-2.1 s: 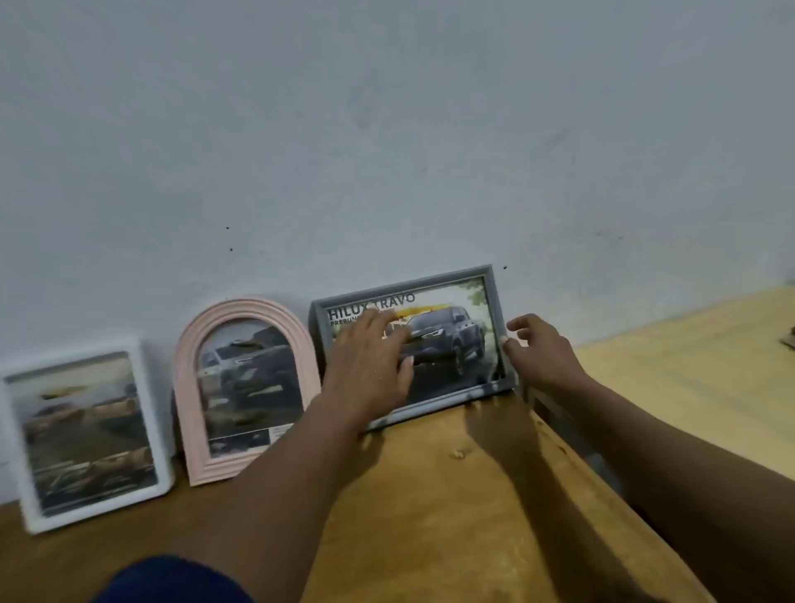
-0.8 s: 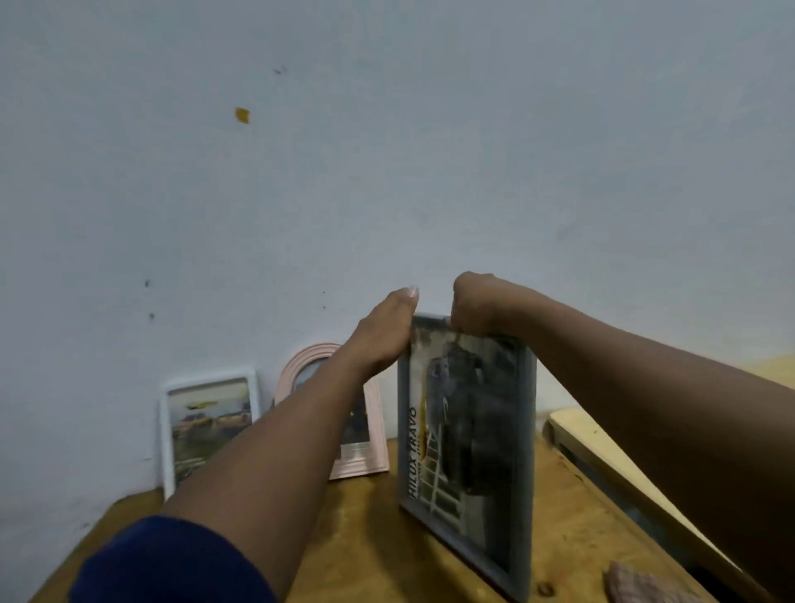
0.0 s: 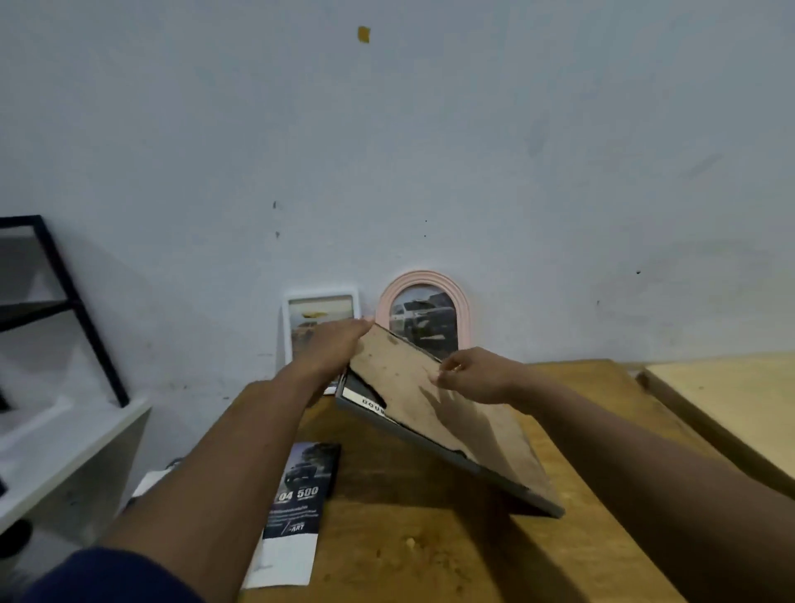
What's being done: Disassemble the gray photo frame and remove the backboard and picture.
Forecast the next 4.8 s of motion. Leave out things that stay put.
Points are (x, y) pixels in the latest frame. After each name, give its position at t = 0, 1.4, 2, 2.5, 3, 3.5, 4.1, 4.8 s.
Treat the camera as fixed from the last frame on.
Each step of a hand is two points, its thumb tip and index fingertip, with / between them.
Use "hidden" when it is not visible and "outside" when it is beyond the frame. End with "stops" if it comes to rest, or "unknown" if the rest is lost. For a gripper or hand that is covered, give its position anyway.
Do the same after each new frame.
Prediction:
gray photo frame: (441, 429) (470, 462) (474, 459) (473, 461) (454, 457) stops
brown backboard: (447, 416) (476, 454) (480, 452) (480, 452) (450, 396) (464, 405) (498, 555) (501, 577)
Hilux Double Cab picture: (366, 395) (466, 469) stops
left hand: (378, 314)/(379, 331) (358, 421)/(351, 404) (368, 435)/(355, 404) (371, 432)/(351, 397) (361, 383)/(346, 377) (380, 411)/(362, 378) (387, 568)/(377, 495) (399, 572)/(386, 562)
right hand: (429, 373)/(438, 376) (379, 455)/(394, 454) (412, 448)/(422, 427) (387, 471)/(406, 455) (451, 392)/(457, 399) (507, 395)/(536, 366) (594, 579)/(614, 542) (563, 578)/(584, 547)

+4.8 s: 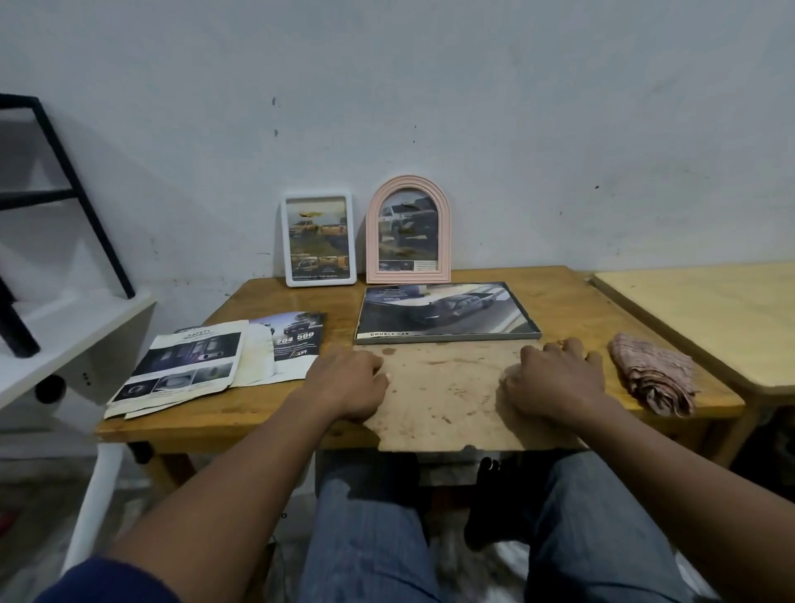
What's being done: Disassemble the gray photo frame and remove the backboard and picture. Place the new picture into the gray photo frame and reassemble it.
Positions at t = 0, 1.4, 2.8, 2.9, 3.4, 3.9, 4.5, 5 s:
Hilux Double Cab picture: (445, 310) (454, 278) (578, 306) stops
car interior and advertisement picture: (286, 343) (286, 343) (286, 343) (286, 343) (284, 356) (284, 353) (382, 305) (427, 329)
left hand: (388, 371)/(377, 374) (416, 311)/(410, 289) (403, 291)/(395, 280) (366, 294)/(358, 283) (271, 346)/(267, 329) (274, 348)/(273, 334) (323, 313)/(317, 302) (381, 317)/(381, 315)
right hand: (505, 371)/(523, 360) (517, 254)/(514, 228) (431, 287)/(433, 273) (397, 294)/(398, 278) (293, 342)/(299, 313) (294, 331)/(285, 298) (422, 263)/(416, 239) (458, 310)/(470, 301)

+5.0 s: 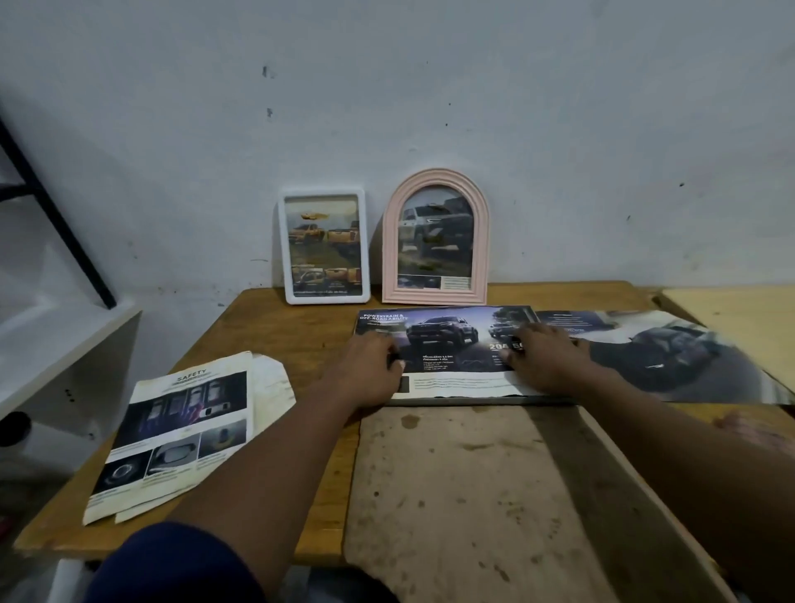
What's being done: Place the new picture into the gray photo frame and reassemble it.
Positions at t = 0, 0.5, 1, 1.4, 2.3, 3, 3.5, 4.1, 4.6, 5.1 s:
brown backboard: (503, 510) (503, 510) (503, 510) (505, 486) (463, 353) (452, 356) (450, 353) stops
car interior and advertisement picture: (453, 353) (451, 354) (455, 340) (453, 318) (453, 318) (453, 318) hidden hidden hidden hidden
left hand: (401, 362)/(401, 356) (392, 358)/(384, 343) (400, 366)/(384, 340) (425, 467)/(397, 415) (418, 354)/(401, 332) (395, 337)/(389, 326) (396, 348)/(392, 328) (405, 351)/(386, 328) (408, 350)/(386, 328) (430, 364)/(385, 327)
right hand: (500, 352)/(513, 336) (505, 344)/(518, 327) (552, 374)/(570, 347) (588, 458)/(609, 413) (515, 329)/(518, 325) (496, 335)/(507, 329) (498, 341)/(505, 338) (496, 347)/(510, 336) (496, 343)/(518, 332) (493, 350)/(502, 314)

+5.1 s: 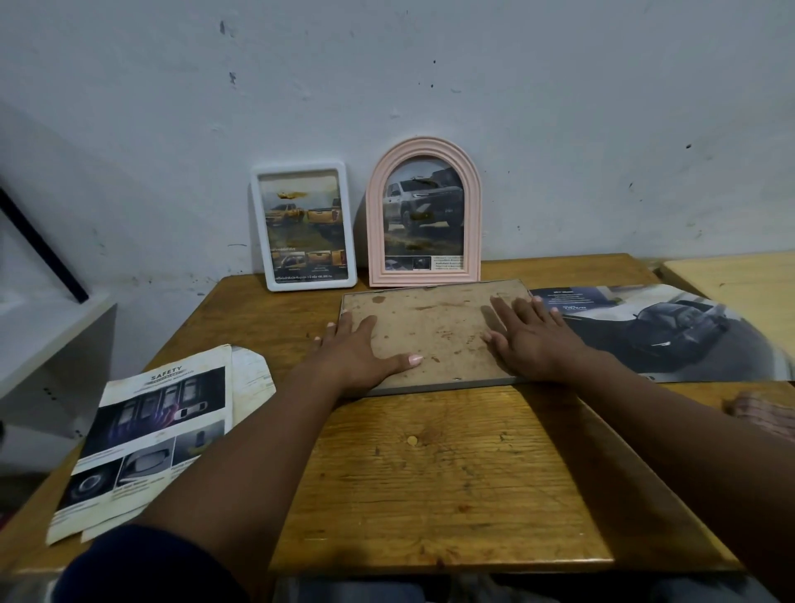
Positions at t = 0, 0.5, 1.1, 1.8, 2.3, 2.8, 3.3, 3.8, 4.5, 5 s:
gray photo frame: (440, 338) (443, 339) (480, 285) (453, 284) (412, 350) (438, 371) (438, 374) (438, 374) (432, 357) (433, 361)
brown backboard: (439, 334) (443, 335) (476, 276) hidden hidden hidden hidden hidden hidden hidden
car interior and advertisement picture: hidden hidden hidden hidden (412, 347) (440, 367) (438, 373) (438, 373) (425, 357) (433, 360)
pink checkered cloth: (764, 413) (764, 413) (764, 413) (764, 413) (764, 413) (764, 413) (723, 454) (498, 335) (427, 319) (374, 337)
left hand: (420, 353)/(372, 313) (412, 349)/(372, 320) (445, 304)/(412, 301) (421, 63)/(394, 66) (318, 321)/(313, 301) (442, 377)/(411, 319) (633, 422)/(610, 359) (369, 329)/(360, 295) (348, 335)/(323, 296) (336, 331)/(318, 293)
right hand: (487, 334)/(496, 295) (519, 321)/(552, 300) (578, 200)/(595, 189) outside/(440, 52) (497, 345)/(519, 323) (537, 360)/(548, 338) (741, 435)/(723, 406) (450, 289)/(452, 287) (412, 343)/(413, 306) (354, 369)/(355, 354)

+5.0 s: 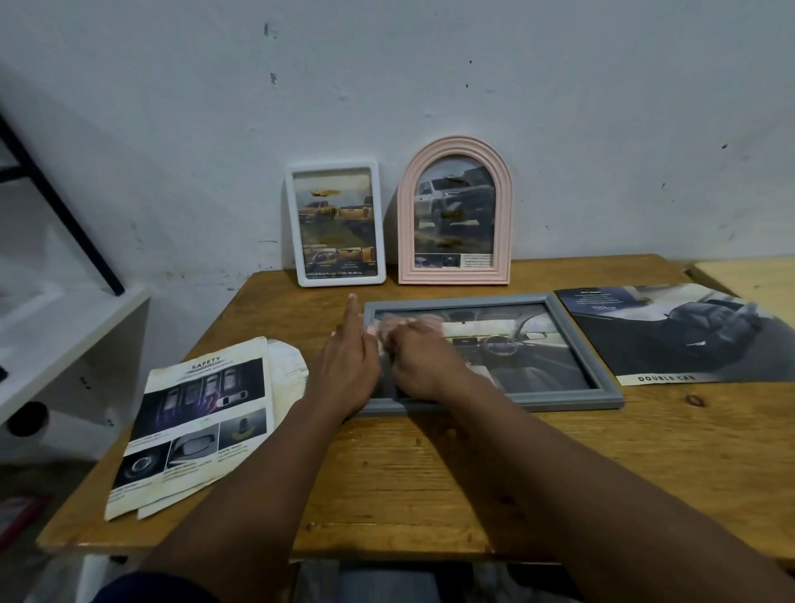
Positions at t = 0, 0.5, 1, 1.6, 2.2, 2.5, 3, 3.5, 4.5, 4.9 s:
gray photo frame: (478, 353) (475, 357) (471, 358) (477, 361) (487, 354) (485, 355) (492, 369) (475, 363) (481, 342) (489, 332)
car interior and advertisement picture: (478, 352) (467, 354) (469, 358) (475, 360) (490, 353) (488, 354) (500, 365) (471, 356) (481, 340) (500, 324)
pink checkered cloth: (404, 333) (508, 343) (509, 366) (499, 392) (569, 279) (559, 322) (494, 392) (476, 412) (359, 353) (389, 300)
left hand: (373, 324)/(354, 287) (381, 320)/(356, 298) (378, 318)/(350, 303) (376, 318)/(350, 307) (483, 371)/(452, 312) (497, 394)/(456, 315) (464, 331)/(424, 297) (464, 404)/(467, 364) (316, 300)/(309, 285) (395, 321)/(371, 292)
right hand: (389, 363)/(389, 348) (465, 376)/(484, 340) (516, 379)/(500, 360) (526, 400)/(494, 377) (554, 275)/(553, 280) (558, 340)/(552, 323) (472, 421)/(461, 373) (515, 361)/(534, 322) (350, 347)/(350, 325) (378, 322)/(376, 298)

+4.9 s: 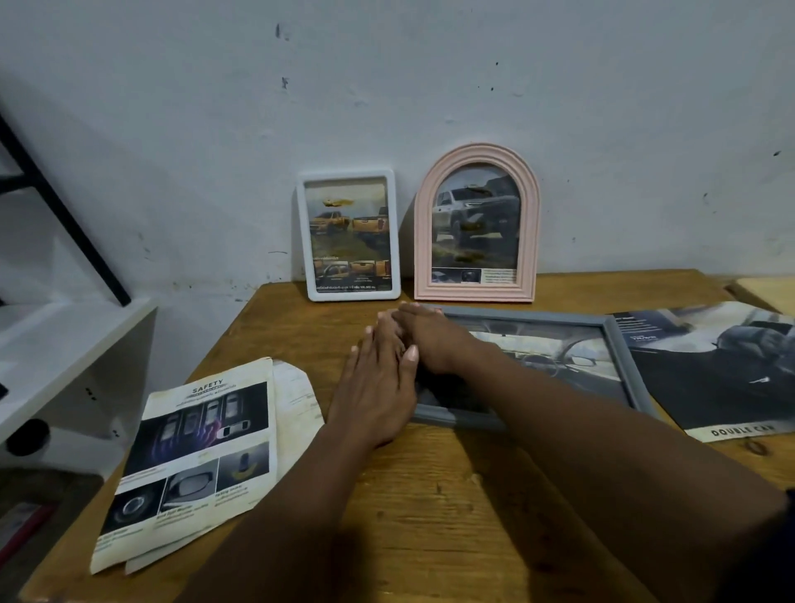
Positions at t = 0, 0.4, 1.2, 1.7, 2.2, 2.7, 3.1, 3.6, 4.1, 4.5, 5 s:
gray photo frame: (522, 369) (524, 379) (522, 402) (520, 404) (523, 402) (526, 402) (531, 405) (526, 407) (548, 288) (662, 218) (657, 219)
car interior and advertisement picture: (534, 361) (524, 379) (519, 402) (520, 402) (523, 400) (526, 399) (529, 403) (526, 406) (548, 288) (662, 218) (657, 219)
pink checkered cloth: (404, 318) (444, 320) (583, 350) (618, 422) (491, 482) (503, 443) (485, 516) (527, 520) (527, 520) (527, 520) hidden
left hand: (412, 347)/(386, 313) (435, 383)/(408, 341) (464, 383)/(406, 340) (462, 381)/(399, 342) (429, 376)/(388, 334) (429, 386)/(395, 346) (423, 387)/(390, 346) (422, 384)/(395, 344) (452, 294)/(406, 241) (588, 257)/(538, 184) (615, 242)/(580, 178)
right hand: (393, 344)/(391, 316) (448, 335)/(445, 300) (614, 368)/(603, 359) (672, 471)/(654, 450) (544, 544)/(499, 494) (535, 469)/(507, 437) (548, 585)/(504, 550) (627, 401)/(653, 373) (697, 290)/(731, 254) outside (756, 224)/(791, 199)

